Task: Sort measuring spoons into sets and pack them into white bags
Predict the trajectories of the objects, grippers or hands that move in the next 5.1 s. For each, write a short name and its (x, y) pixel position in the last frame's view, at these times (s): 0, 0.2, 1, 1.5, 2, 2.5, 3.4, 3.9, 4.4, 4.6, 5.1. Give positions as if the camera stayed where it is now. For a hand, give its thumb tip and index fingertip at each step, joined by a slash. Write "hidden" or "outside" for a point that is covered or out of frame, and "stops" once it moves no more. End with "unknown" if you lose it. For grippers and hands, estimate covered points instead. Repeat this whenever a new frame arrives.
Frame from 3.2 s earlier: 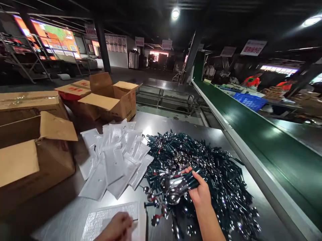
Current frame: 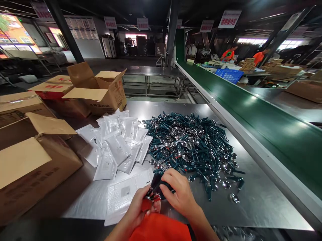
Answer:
bunch of dark-handled measuring spoons: (155, 187) (157, 187) (158, 185) (134, 177) (135, 179) (134, 180) (151, 180) (148, 180) (151, 182) (152, 181) (155, 185)
left hand: (154, 184)/(155, 195) (154, 183)/(155, 194) (151, 180)/(152, 197) (135, 181)/(136, 187) (135, 181)/(136, 188) (132, 183)/(135, 191) (146, 176)/(150, 180) (142, 176)/(148, 184) (147, 176)/(149, 186) (147, 177)/(150, 188) (150, 180)/(153, 191)
right hand: (163, 182)/(160, 184) (168, 180)/(165, 181) (172, 171)/(168, 159) (194, 171)/(193, 170) (175, 162)/(176, 165) (174, 163)/(175, 164) (163, 170)/(163, 172) (168, 173)/(170, 168) (166, 176)/(164, 176) (166, 178)/(163, 164) (168, 177)/(163, 169)

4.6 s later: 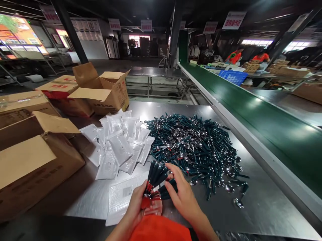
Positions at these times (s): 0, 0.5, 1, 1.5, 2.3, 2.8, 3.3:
bunch of dark-handled measuring spoons: (155, 183) (158, 187) (160, 187) (161, 192) (162, 191) (171, 190) (172, 174)
white padded bag: (124, 195) (124, 195) (124, 195) (124, 195) (124, 195) (133, 201) (130, 201)
left hand: (149, 179)/(152, 189) (153, 182)/(155, 192) (155, 185)/(154, 196) (152, 185)/(152, 196) (149, 180)/(151, 187) (147, 190)/(151, 190) (147, 182)/(145, 181)
right hand: (168, 180)/(166, 165) (170, 179)/(166, 171) (170, 180)/(168, 169) (165, 182)/(164, 179) (171, 176)/(172, 179) (179, 180)/(180, 185) (181, 169)/(180, 174)

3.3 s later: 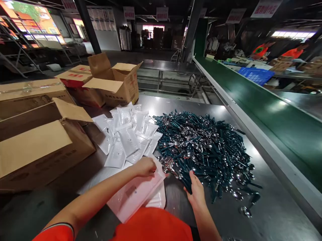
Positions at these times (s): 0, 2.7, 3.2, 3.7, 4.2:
white padded bag: (137, 192) hidden hidden (195, 208) (190, 225)
right hand: (189, 169)/(187, 174) (292, 221)/(269, 216) (268, 240)/(245, 222) (197, 192)/(190, 194) (203, 197)/(194, 197)

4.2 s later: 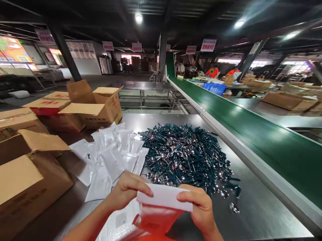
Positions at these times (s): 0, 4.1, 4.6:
bunch of dark-handled measuring spoons: hidden (179, 150) (168, 178)
right hand: (181, 197)/(175, 200) (187, 140)/(189, 140) (177, 161)/(179, 157)

